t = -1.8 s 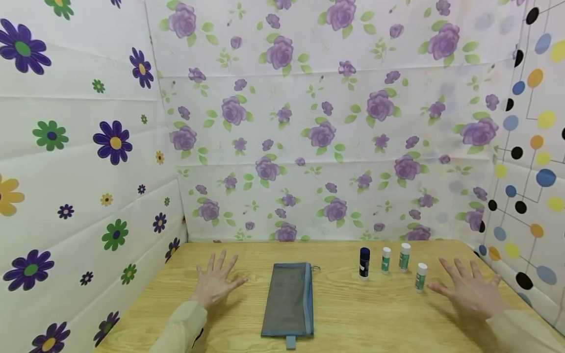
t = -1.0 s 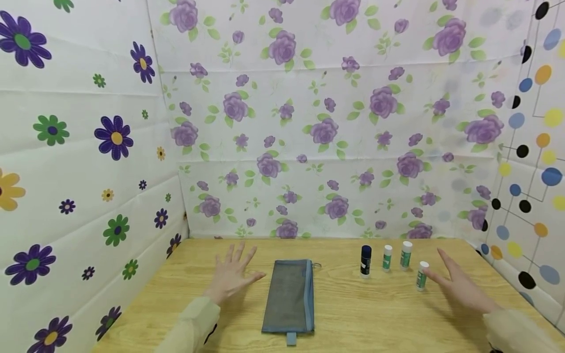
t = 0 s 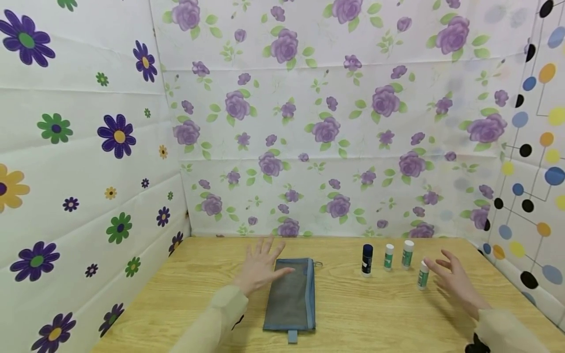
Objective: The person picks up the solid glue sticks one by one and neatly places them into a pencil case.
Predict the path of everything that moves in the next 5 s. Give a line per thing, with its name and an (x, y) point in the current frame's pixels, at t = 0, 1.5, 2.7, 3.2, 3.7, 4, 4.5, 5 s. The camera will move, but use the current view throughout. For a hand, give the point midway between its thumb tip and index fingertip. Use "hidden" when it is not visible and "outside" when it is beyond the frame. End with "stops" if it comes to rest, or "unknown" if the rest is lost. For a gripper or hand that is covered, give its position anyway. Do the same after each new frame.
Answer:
green and white glue stick: (424, 274) (424, 274) (423, 275) (424, 274) (420, 271) (411, 268) (400, 265) (383, 264)
left hand: (284, 253) (306, 271) (307, 277) (304, 276) (303, 275) stops
right hand: (430, 253) (418, 262) (416, 267) (417, 268) (409, 265) (402, 262) (391, 259) (375, 259)

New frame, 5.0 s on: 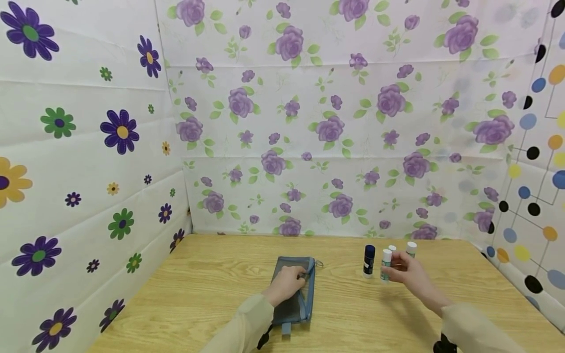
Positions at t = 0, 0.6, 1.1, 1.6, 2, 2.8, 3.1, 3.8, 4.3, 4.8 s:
green and white glue stick: (386, 265) (372, 262) (366, 262) (358, 263) (352, 264) (341, 267) (336, 267) (328, 268) (322, 272) (319, 276)
right hand: (378, 260) (365, 258) (359, 257) (351, 258) (346, 258) (335, 259) (330, 260) (322, 261) (316, 265) (313, 269)

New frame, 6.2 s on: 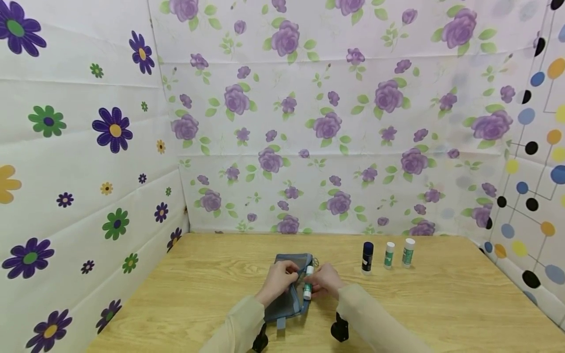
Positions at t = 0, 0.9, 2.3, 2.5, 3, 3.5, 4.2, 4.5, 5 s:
right hand: (303, 278) (302, 279) (319, 270) (324, 270) (346, 270) (364, 268) (367, 257) (366, 253) (364, 250)

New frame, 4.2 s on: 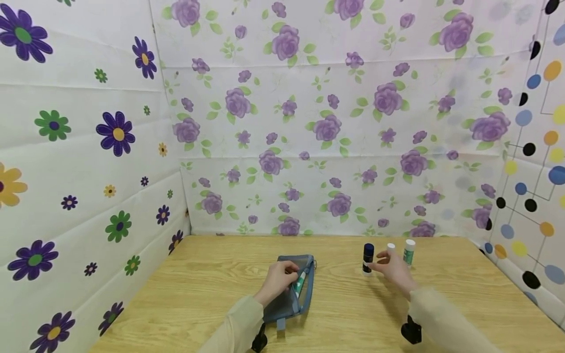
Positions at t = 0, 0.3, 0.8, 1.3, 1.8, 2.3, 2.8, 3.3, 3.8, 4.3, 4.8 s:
dark blue glue stick: (368, 259) (368, 259) (368, 259) (368, 259) (368, 259) (367, 259) (366, 259) (365, 258) (360, 257) (354, 257) (347, 258)
right hand: (368, 258) (366, 254) (365, 251) (364, 251) (365, 251) (364, 251) (363, 250) (361, 250) (357, 248) (351, 247) (345, 248)

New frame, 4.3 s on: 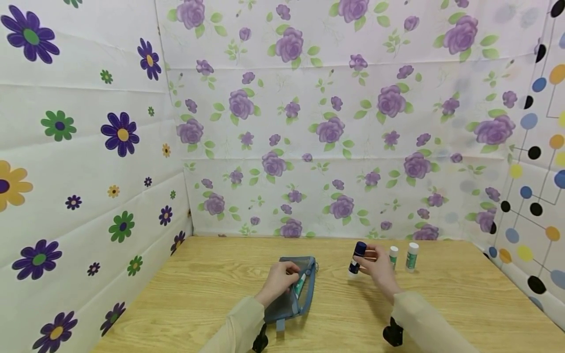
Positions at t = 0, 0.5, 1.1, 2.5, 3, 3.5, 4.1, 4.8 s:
dark blue glue stick: (357, 260) (350, 260) (341, 263) (318, 277) (315, 280) (310, 284) stops
right hand: (354, 249) (348, 250) (338, 253) (316, 265) (312, 268) (308, 274) (305, 276) (303, 277)

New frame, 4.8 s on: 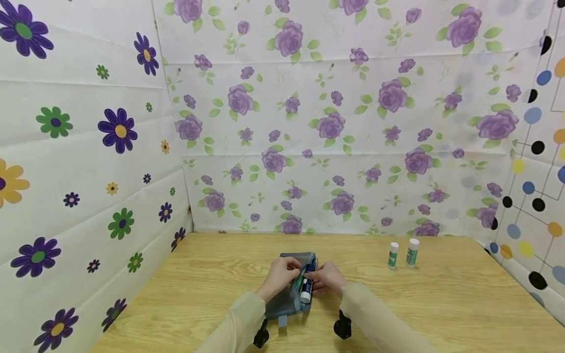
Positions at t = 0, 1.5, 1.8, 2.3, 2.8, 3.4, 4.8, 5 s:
right hand: (303, 274) (313, 259) (325, 254) (351, 247) (366, 243) (383, 241) (390, 242) (388, 243)

